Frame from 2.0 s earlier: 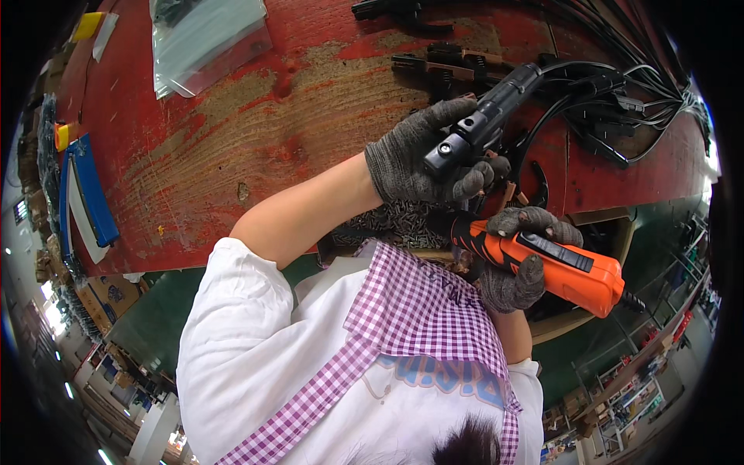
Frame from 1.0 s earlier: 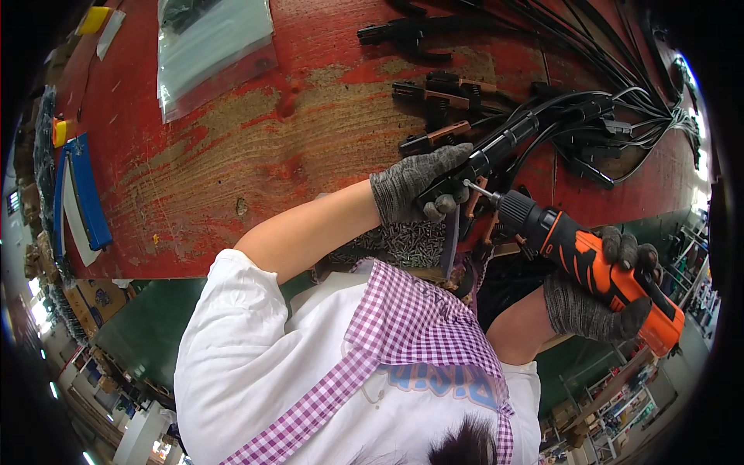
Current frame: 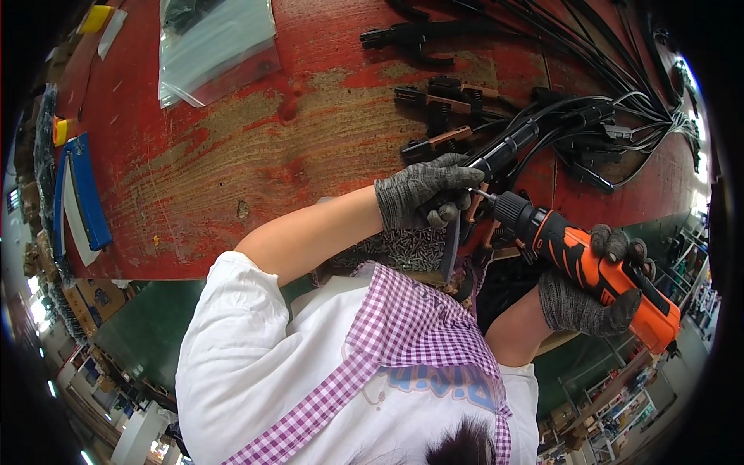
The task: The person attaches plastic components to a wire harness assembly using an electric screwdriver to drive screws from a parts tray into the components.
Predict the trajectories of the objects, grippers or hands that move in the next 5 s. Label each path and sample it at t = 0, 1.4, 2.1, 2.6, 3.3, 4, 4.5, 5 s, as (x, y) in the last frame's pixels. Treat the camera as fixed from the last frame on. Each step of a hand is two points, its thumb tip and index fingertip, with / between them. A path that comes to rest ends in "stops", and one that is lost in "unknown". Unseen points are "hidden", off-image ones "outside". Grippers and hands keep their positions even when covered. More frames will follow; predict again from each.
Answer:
orange electric screwdriver: (584, 260) (594, 263) (596, 275) (607, 313) (584, 298) (569, 278) (567, 289) (563, 275)
black electrode holder with cable: (479, 167) (480, 171) (488, 176) (491, 71) outside stops
black electrode holder with cable: (474, 206) (474, 206) (474, 206) (474, 206) (471, 214) (499, 220) (502, 250) (503, 243)
left hand: (479, 173)/(480, 183) (478, 165)/(485, 190) (480, 167)/(477, 190) (472, 107)/(478, 61) (489, 207)/(473, 168) (538, 182)/(533, 168) (569, 99)/(554, 93) (547, 167)/(542, 165)
right hand: (634, 312)/(647, 266) (618, 288)/(648, 246) (601, 318)/(635, 279) (629, 336)/(645, 308) (602, 307)/(615, 277) (576, 284)/(580, 248) (564, 306)/(564, 263) (566, 287)/(562, 244)

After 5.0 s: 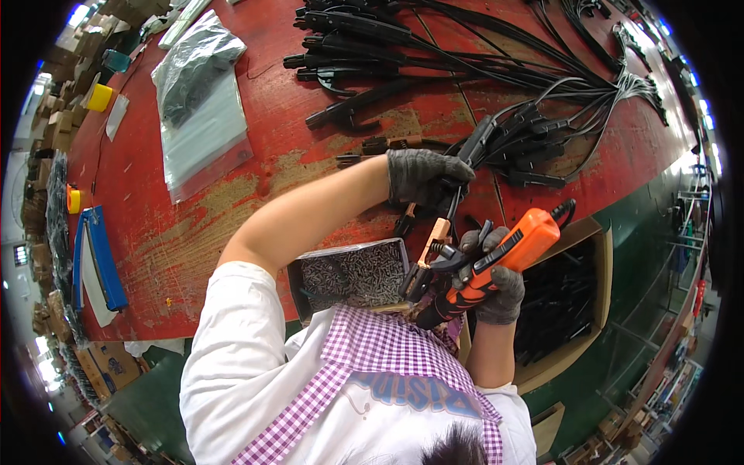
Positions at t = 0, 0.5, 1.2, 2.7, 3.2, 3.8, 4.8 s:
orange electric screwdriver: (496, 265) (483, 258) (503, 278) (458, 284) (510, 282) (511, 253) (471, 236)
black electrode holder with cable: (430, 253) (418, 246) (369, 163) (376, 182) (391, 186) (398, 186) (404, 200)
left hand: (472, 182)/(468, 183) (460, 177)/(461, 201) (365, 144)/(405, 154) (393, 184)/(407, 183) (393, 183)/(409, 202) (393, 183)/(415, 210) (408, 199)/(413, 211)
right hand: (499, 273)/(490, 239) (493, 254)/(479, 230) (528, 268)/(529, 242) (459, 296)/(483, 259) (567, 318)/(582, 264) (575, 282)/(585, 232) (469, 256)/(506, 212)

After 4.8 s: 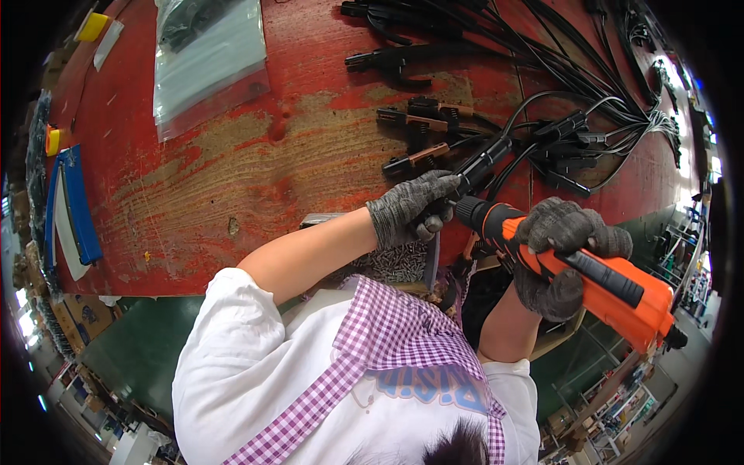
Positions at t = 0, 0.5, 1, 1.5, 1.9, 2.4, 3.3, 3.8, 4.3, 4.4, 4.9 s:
orange electric screwdriver: (566, 265) (571, 320) (565, 312) (553, 292) (548, 297) (567, 309) (525, 255) (535, 274) (516, 285) (516, 284) (536, 300)
black electrode holder with cable: (463, 184) (471, 176) (452, 38) hidden hidden hidden hidden hidden hidden hidden hidden
black electrode holder with cable: (470, 249) (470, 249) (470, 249) (477, 226) (500, 276) (503, 279) (486, 223) (449, 130) (455, 157) (457, 164) (458, 170)
left hand: (454, 177)/(453, 191) (458, 190)/(457, 177) (471, 61)/(473, 53) (500, 190)/(480, 193) (534, 215)/(509, 219) (576, 144)/(574, 153) (509, 159)/(507, 176) (432, 109)/(459, 131) (438, 142)/(458, 161) (445, 156)/(454, 169) (448, 160)/(454, 181)
right hand: (564, 287)/(600, 250) (590, 355)/(616, 320) (577, 318)/(587, 294) (550, 289)/(563, 262) (544, 312)/(543, 278) (568, 327)/(565, 295) (538, 249)/(529, 225) (561, 268)/(559, 236) (512, 289)/(534, 262) (511, 285)/(536, 259) (554, 323)/(577, 284)

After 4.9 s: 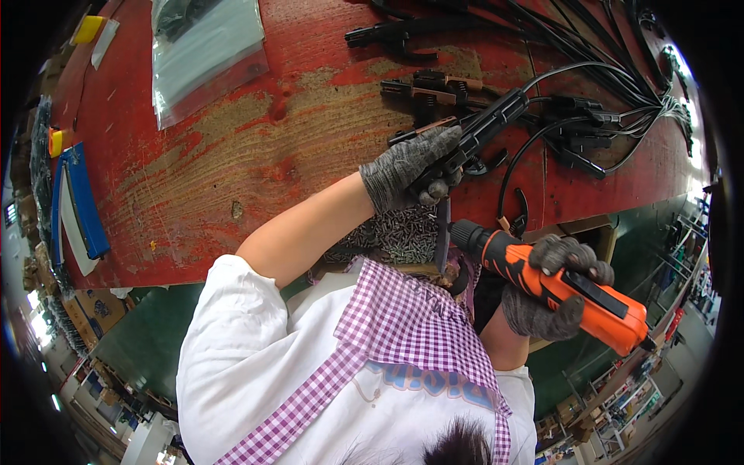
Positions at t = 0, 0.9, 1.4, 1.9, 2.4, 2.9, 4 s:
orange electric screwdriver: (555, 285) (587, 264) (584, 262) (586, 261) (585, 254) (582, 250) (587, 296)
black electrode holder with cable: (468, 143) (472, 145) (474, 147) (473, 147) (473, 151) (472, 155) outside
right hand: (573, 312)/(597, 269) (630, 316)/(652, 271) (629, 314)/(651, 268) (622, 309)/(648, 257) (618, 281)/(645, 245) (597, 285)/(629, 239) (605, 306)/(615, 280)

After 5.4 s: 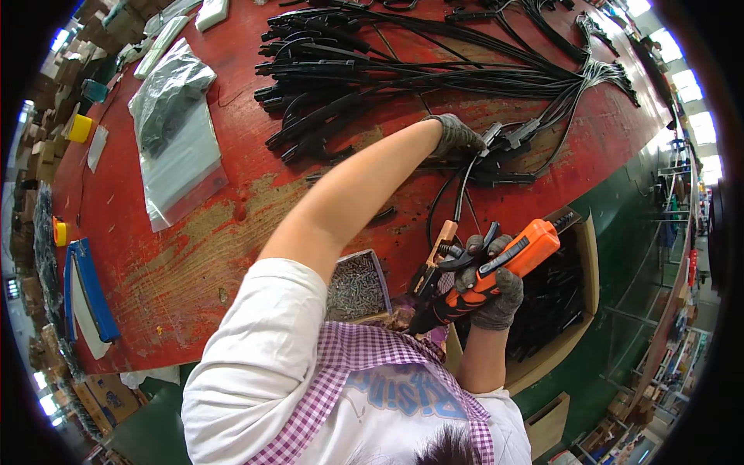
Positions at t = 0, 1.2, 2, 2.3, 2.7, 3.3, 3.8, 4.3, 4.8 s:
orange electric screwdriver: (494, 273) (447, 289) (424, 281) (407, 273) (402, 273) (482, 277) (486, 250) (466, 250) (441, 232)
black electrode holder with cable: (437, 253) (390, 197) (387, 204) (386, 205) (387, 205) (399, 210) stops
left hand: (483, 156)/(483, 150) (372, 186)/(401, 203) (378, 199)/(384, 214) (380, 199)/(383, 216) (380, 199)/(382, 217) (376, 199)/(388, 223) (379, 203)/(392, 225) (386, 206)/(391, 226) (388, 211)/(388, 226)
right hand: (506, 275)/(493, 246) (446, 293)/(469, 263) (423, 283)/(445, 255) (402, 273)/(423, 244) (393, 274)/(407, 243) (551, 296)/(556, 251) (549, 263)/(544, 228) (495, 262)/(518, 221) (444, 245)/(467, 202)

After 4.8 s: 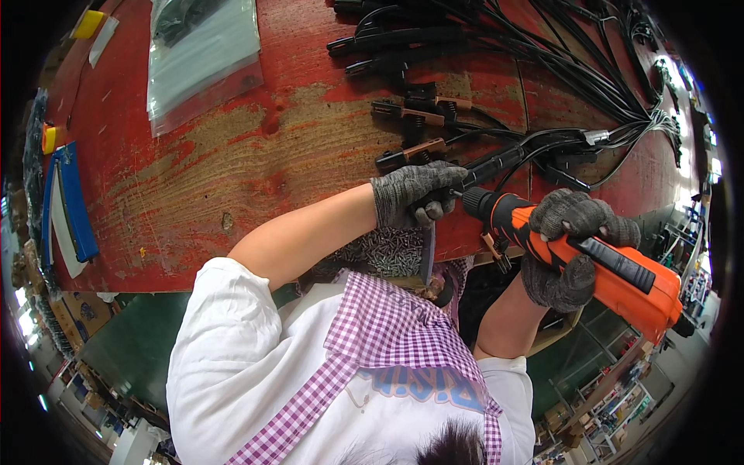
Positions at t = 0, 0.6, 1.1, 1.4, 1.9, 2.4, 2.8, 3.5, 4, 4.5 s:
orange electric screwdriver: (575, 253) (576, 294) (530, 245) (519, 236) (517, 263) (534, 291) (545, 316) (566, 321) (552, 277) (531, 264)
black electrode holder with cable: (467, 178) (475, 177) outside outside stops
black electrode holder with cable: (494, 248) (494, 248) (494, 248) (494, 248) (489, 267) (476, 273) (480, 279) (491, 277) (492, 246) (485, 215)
left hand: (463, 171)/(457, 189) (468, 183)/(463, 186) outside (520, 169)/(501, 155) (532, 196)/(525, 203) (529, 203)/(509, 199) (569, 126)/(557, 112) (584, 111)/(586, 123) (529, 178)/(529, 179) (496, 220)/(496, 220)
right hand: (578, 272)/(610, 237) (585, 321)/(609, 293) (520, 244)/(523, 239) (504, 244)/(509, 231) (509, 280)/(498, 242) (532, 315)/(521, 290) (527, 344)/(527, 309) (550, 345)/(554, 310) (554, 293)/(543, 259) (553, 262)/(534, 231)

